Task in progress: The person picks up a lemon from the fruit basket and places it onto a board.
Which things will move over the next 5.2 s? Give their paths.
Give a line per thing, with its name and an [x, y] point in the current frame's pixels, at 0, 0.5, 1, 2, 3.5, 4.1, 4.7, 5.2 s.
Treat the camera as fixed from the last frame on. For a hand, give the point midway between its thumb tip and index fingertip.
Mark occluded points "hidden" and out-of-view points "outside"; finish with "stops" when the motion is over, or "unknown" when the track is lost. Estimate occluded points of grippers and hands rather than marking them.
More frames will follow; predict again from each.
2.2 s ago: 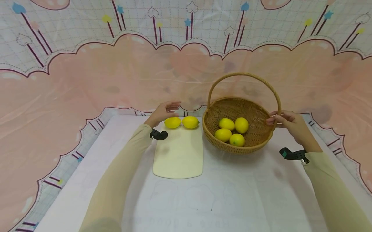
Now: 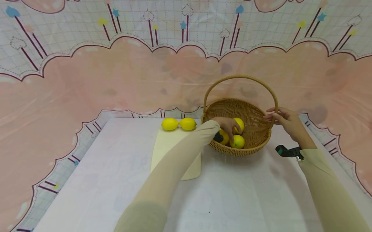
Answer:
yellow lemon: [237, 142] [236, 142] [237, 142] [238, 144] [239, 144] [241, 136] [238, 125] [224, 120]
left hand: [234, 137] [234, 139] [236, 138] [234, 142] [235, 146] [238, 136] [235, 124] [221, 119]
right hand: [263, 114] [263, 113] [263, 113] [263, 114] [263, 114] [265, 115] [265, 120] [265, 122]

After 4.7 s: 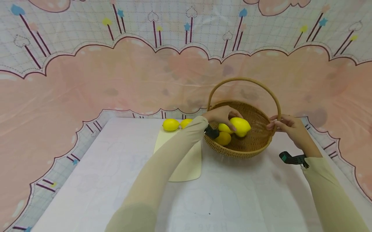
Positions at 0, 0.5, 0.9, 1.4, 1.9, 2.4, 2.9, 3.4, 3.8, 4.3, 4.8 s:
yellow lemon: [239, 126] [227, 121] [210, 120] [194, 121] [186, 126] [185, 132] [186, 134] [187, 136] [189, 138] [187, 140] [187, 137]
left hand: [236, 126] [223, 121] [206, 119] [191, 121] [182, 126] [182, 131] [182, 134] stops

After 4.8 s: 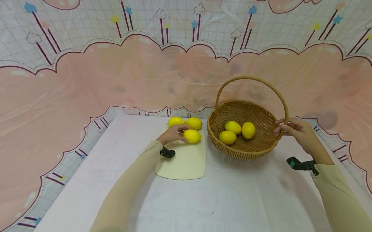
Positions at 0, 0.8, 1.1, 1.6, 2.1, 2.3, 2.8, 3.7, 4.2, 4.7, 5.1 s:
left hand: [187, 135] [187, 133] [186, 132] [186, 131] [188, 116] [197, 111] [225, 115] [230, 130] [231, 134] stops

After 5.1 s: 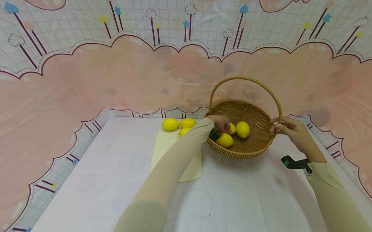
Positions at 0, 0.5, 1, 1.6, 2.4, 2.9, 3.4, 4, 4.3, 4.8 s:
yellow lemon: [225, 140] [226, 142] [229, 143] [232, 145] [232, 146] [232, 147] [232, 147] [232, 147] [231, 146] [236, 142]
left hand: [224, 135] [222, 139] [226, 142] [228, 141] [227, 145] [225, 143] [228, 146] [225, 148] [226, 147] [231, 141]

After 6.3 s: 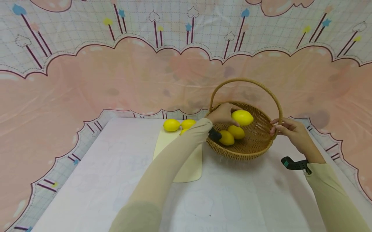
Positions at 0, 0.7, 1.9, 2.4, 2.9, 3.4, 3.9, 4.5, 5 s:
yellow lemon: [242, 118] [227, 116] [176, 126] [168, 132] [167, 136] stops
left hand: [237, 118] [223, 116] [172, 126] [164, 132] [163, 136] stops

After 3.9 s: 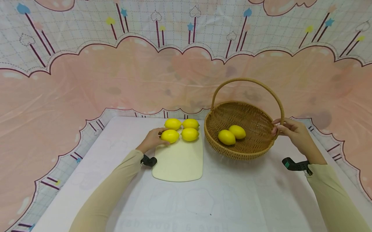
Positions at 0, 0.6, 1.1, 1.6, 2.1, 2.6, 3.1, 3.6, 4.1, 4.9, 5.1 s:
left hand: [166, 136] [165, 135] [165, 135] [165, 134] [165, 134] [165, 135] [165, 131] [178, 121] [208, 117] [231, 120] [231, 122]

